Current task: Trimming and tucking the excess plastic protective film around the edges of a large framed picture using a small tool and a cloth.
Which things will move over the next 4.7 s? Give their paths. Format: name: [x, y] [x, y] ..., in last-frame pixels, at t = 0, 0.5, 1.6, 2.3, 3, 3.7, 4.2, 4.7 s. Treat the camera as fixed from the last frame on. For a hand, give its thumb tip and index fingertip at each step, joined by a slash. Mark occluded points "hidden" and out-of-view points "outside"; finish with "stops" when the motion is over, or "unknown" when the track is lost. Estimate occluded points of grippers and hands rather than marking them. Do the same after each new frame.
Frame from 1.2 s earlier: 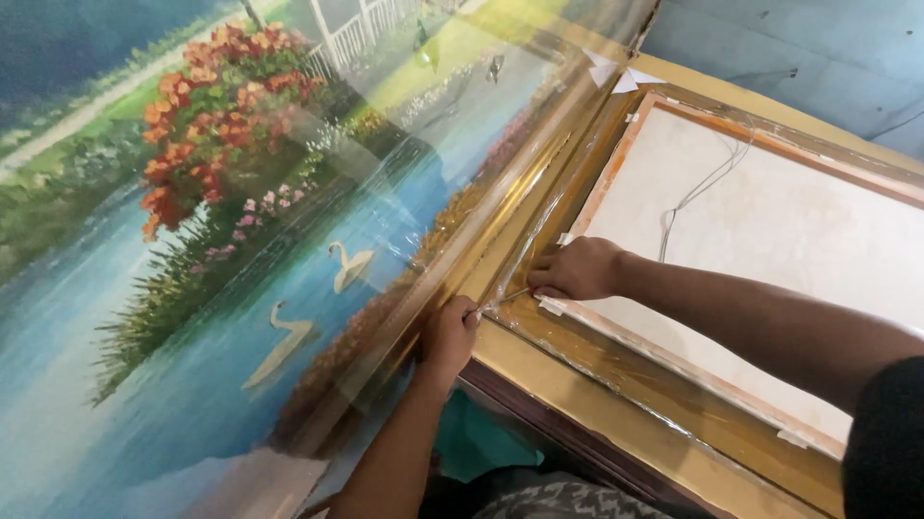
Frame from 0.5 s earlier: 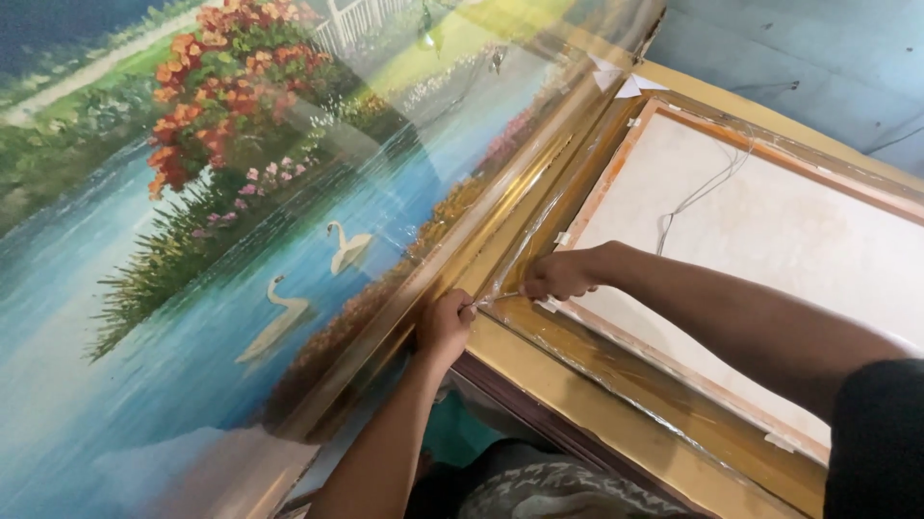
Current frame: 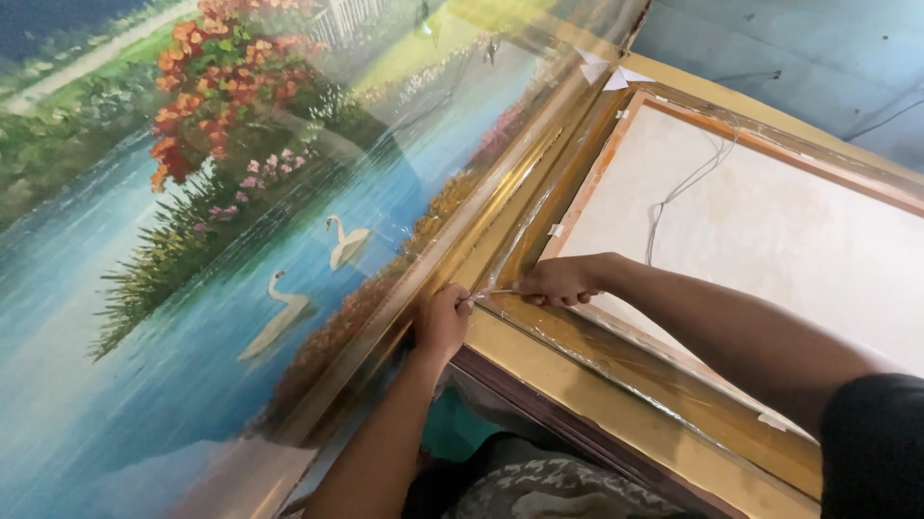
small metal hand tool with red and dark handle: [510, 291] [502, 280] [490, 286] [527, 278] [516, 322] [501, 327] [503, 336] [501, 351]
left hand: [468, 305]/[469, 298] [465, 304]/[467, 301] [465, 307]/[468, 303] [504, 306]/[485, 289] [477, 284]/[472, 289] [479, 295]/[476, 299] stops
right hand: [515, 288]/[540, 300] [515, 275]/[521, 265] [492, 282]/[514, 278] [532, 296]/[542, 292] [515, 346]/[526, 341] [495, 340]/[493, 341] [492, 331]/[495, 324] [492, 316]/[482, 328]

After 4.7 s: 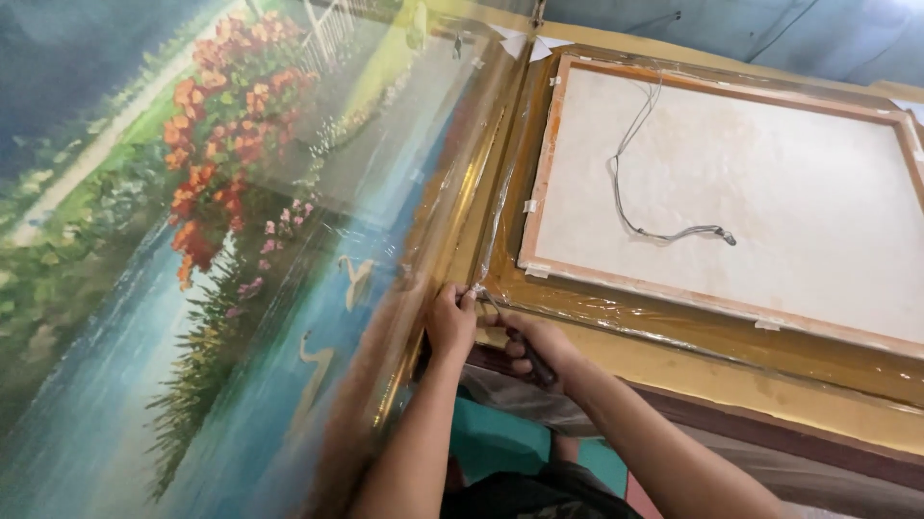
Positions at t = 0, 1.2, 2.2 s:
small metal hand tool with red and dark handle: [520, 342] [502, 323] [528, 334]
right hand: [501, 311]/[494, 325] [493, 323]/[490, 326] [509, 304]/[512, 317]

